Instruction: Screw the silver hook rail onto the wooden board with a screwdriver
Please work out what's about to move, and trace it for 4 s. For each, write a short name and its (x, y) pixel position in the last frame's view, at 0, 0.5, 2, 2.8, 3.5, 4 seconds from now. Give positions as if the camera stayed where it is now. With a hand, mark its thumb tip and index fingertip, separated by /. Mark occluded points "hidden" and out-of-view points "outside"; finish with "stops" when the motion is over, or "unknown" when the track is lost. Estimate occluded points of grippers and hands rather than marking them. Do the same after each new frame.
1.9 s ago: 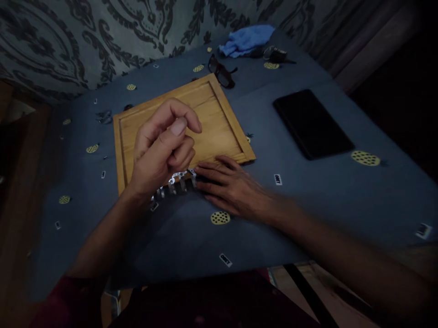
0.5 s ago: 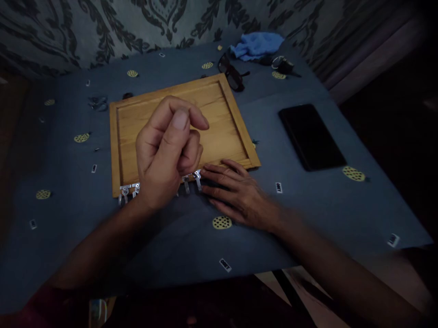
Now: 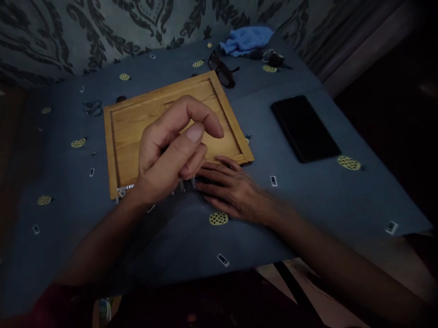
yellow-handled screwdriver: hidden hidden (163, 164) (128, 152) (152, 160) (153, 159)
left hand: (213, 110)/(223, 141) (200, 104)/(204, 125) (142, 79)/(158, 112) (104, 118)/(113, 131) (124, 144)/(130, 148) (92, 120)/(85, 113)
right hand: (205, 196)/(193, 187) (204, 196)/(193, 188) (205, 196)/(193, 187) (215, 182)/(222, 195) (222, 178)/(220, 182) (221, 179)/(220, 179)

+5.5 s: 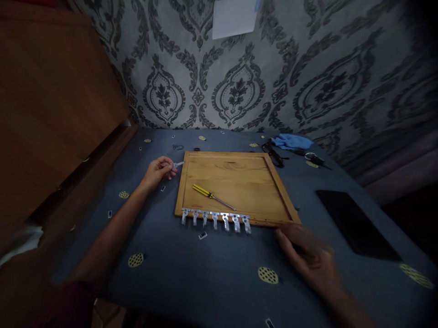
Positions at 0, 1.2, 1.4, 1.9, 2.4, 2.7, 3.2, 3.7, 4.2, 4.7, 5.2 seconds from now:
silver metal hook: (177, 165) (206, 189) (207, 191) (224, 189) (229, 192) (231, 193) (242, 197) (274, 212) (264, 229) stops
left hand: (177, 166)/(172, 165) (207, 188)/(201, 183) (207, 188)/(202, 185) (199, 184)/(201, 182) (200, 192)/(202, 191) (200, 192)/(202, 191) unknown
right hand: (277, 233)/(277, 242) (215, 193)/(208, 187) (214, 195)/(213, 198) (231, 194)/(230, 197) (236, 198)/(235, 199) (237, 199)/(236, 200) (246, 202)/(246, 204) (273, 221)/(274, 227) (266, 240)/(265, 245) (264, 237)/(263, 242) (263, 236)/(262, 242)

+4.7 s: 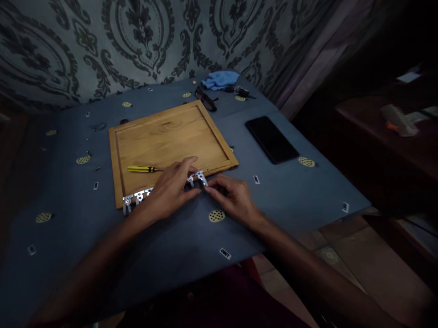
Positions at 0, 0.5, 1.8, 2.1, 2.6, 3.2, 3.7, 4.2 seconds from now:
right hand: (205, 187)/(206, 191) (204, 186)/(206, 191) (203, 187)/(205, 191) (203, 185)/(205, 191) (206, 184)/(206, 193) (212, 184)/(199, 175) stops

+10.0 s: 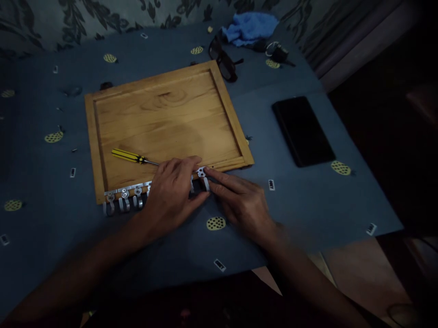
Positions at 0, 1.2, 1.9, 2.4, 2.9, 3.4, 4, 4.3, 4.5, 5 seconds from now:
left hand: (202, 186)/(203, 163) (188, 184)/(190, 168) (46, 148)/(58, 131) (74, 134)/(65, 125) (75, 110)/(66, 100) (66, 104)/(57, 94) (74, 122)/(71, 112) (75, 124)/(73, 114) (75, 123)/(74, 113) (68, 118)/(65, 112)

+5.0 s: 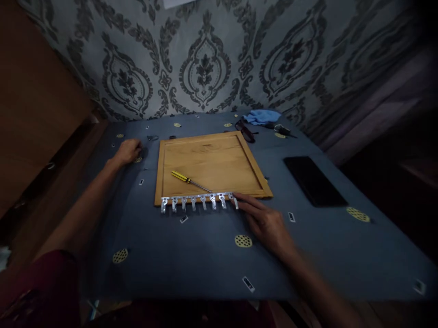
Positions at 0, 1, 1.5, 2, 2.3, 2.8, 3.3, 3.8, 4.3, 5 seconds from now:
small screw: hidden hidden hidden hidden (228, 187) (236, 191) (235, 193) hidden hidden (235, 193)
left hand: (145, 150)/(144, 146) (138, 174)/(142, 178) (141, 179)/(143, 184) unknown

